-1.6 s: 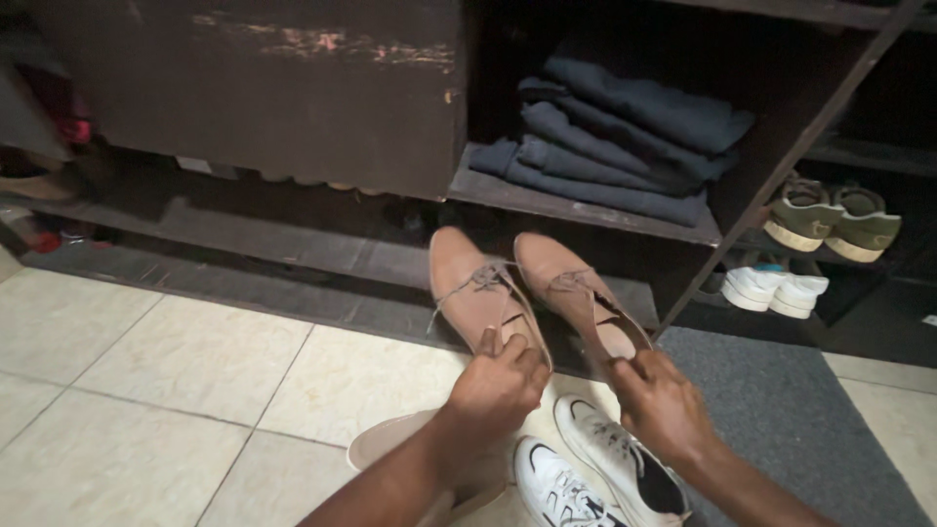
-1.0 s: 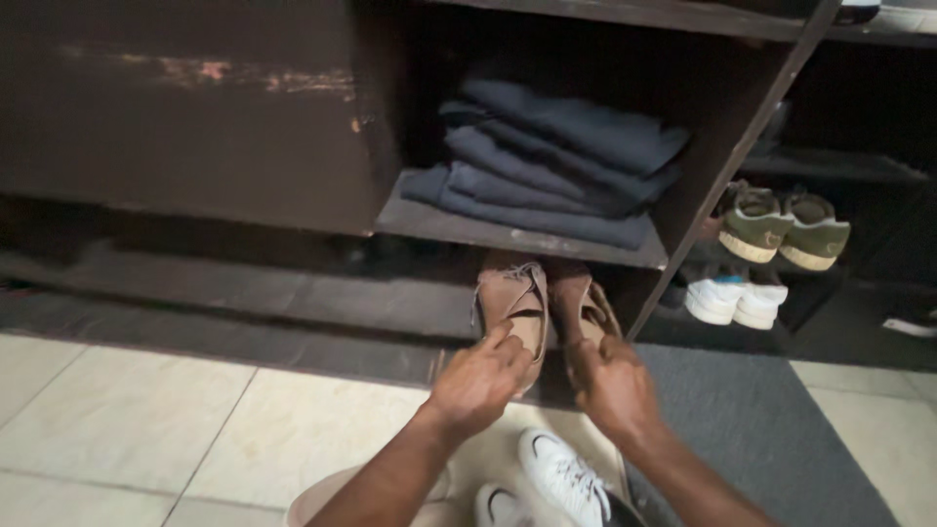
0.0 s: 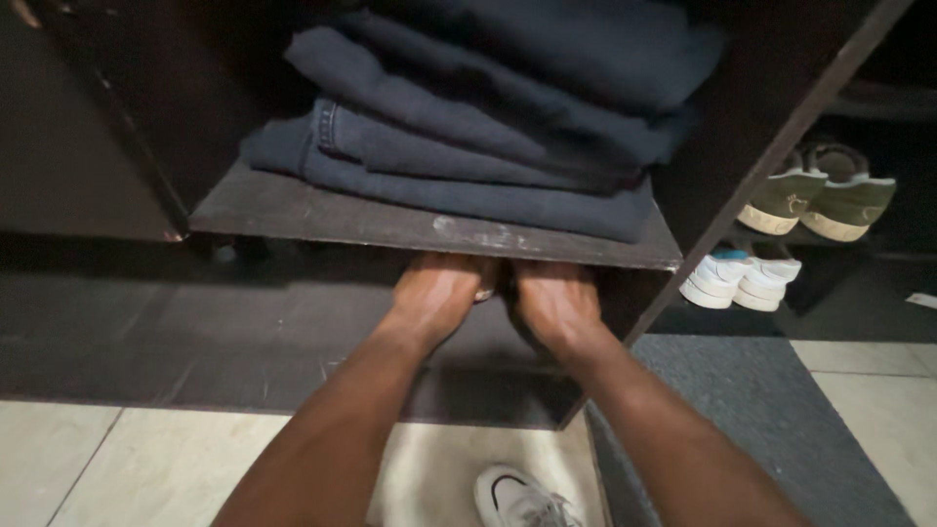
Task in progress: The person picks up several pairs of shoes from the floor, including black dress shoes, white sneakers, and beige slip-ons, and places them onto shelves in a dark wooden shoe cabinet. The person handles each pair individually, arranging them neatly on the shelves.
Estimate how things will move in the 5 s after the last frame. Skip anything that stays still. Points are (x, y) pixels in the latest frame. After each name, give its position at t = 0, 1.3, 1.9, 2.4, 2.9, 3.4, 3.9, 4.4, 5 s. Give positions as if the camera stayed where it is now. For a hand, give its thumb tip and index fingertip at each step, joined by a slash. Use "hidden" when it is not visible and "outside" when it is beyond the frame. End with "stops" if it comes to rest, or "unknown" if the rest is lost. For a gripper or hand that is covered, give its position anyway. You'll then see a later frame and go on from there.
brown lace-up shoe: (485, 278) hidden hidden hidden hidden (436, 244) stops
left hand: (484, 268)/(480, 256) (498, 228)/(491, 204) (468, 257)/(467, 245) (410, 347)/(397, 290) (410, 351)/(390, 291) (414, 360)/(405, 291) (382, 358)/(380, 291) (343, 366)/(355, 301) (218, 397)/(216, 333)
right hand: (527, 275)/(523, 252) (506, 224)/(515, 199) (480, 244)/(485, 225) (462, 260)/(466, 233) (469, 256)/(471, 215) (489, 299)/(497, 291) (491, 292)/(500, 276) (499, 301)/(496, 254) (291, 396)/(268, 350)

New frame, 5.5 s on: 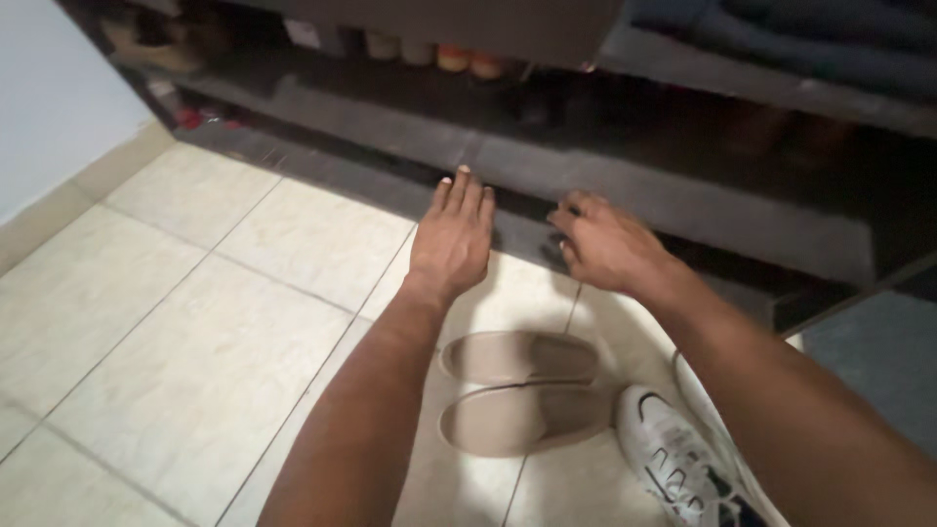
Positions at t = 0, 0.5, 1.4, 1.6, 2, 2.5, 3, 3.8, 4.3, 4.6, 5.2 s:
beige slip-on shoe: (520, 359) (520, 359) (520, 359) (520, 359) (520, 359) (520, 359) (520, 359) (519, 372) (514, 361) (589, 353) (692, 329)
left hand: (477, 230)/(481, 186) (462, 233)/(469, 191) (539, 221)/(537, 181) (536, 212)/(533, 178) (537, 225)/(524, 186) (543, 207)/(532, 172) (514, 287)/(521, 238) (521, 443)/(528, 431) (519, 408)/(536, 384) (529, 330)/(509, 290) (579, 275)/(599, 312)
right hand: (568, 248)/(554, 217) (549, 271)/(531, 240) (567, 178)/(567, 150) (560, 177)/(562, 147) (552, 168)/(555, 134) (544, 163)/(556, 152) (579, 314)/(558, 283) (579, 412)/(564, 392) (578, 387)/(561, 370) (655, 339)/(646, 347) (829, 298)/(797, 295)

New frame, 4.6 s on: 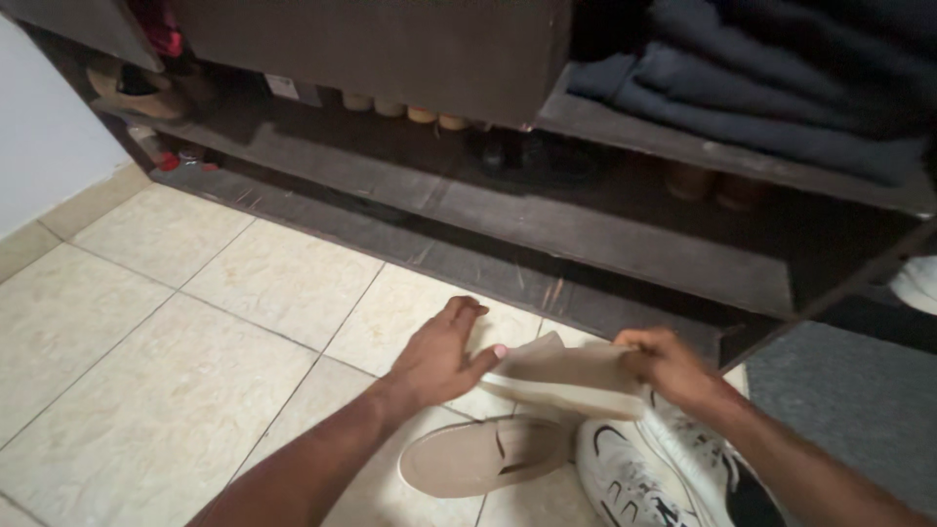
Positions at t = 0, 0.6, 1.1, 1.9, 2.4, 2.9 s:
beige slip-on shoe: (564, 378) (671, 356) (721, 340) (845, 406) outside hidden
beige slip-on shoe: (486, 455) (486, 455) (486, 455) (560, 450) (614, 446) outside
left hand: (500, 351)/(483, 314) (543, 297)/(566, 333) (560, 266)/(582, 301) (574, 444)/(562, 425) (606, 416)/(610, 395) outside
right hand: (624, 362)/(616, 370) (779, 318)/(751, 317) (813, 280)/(767, 296) (821, 405)/(827, 429) outside outside

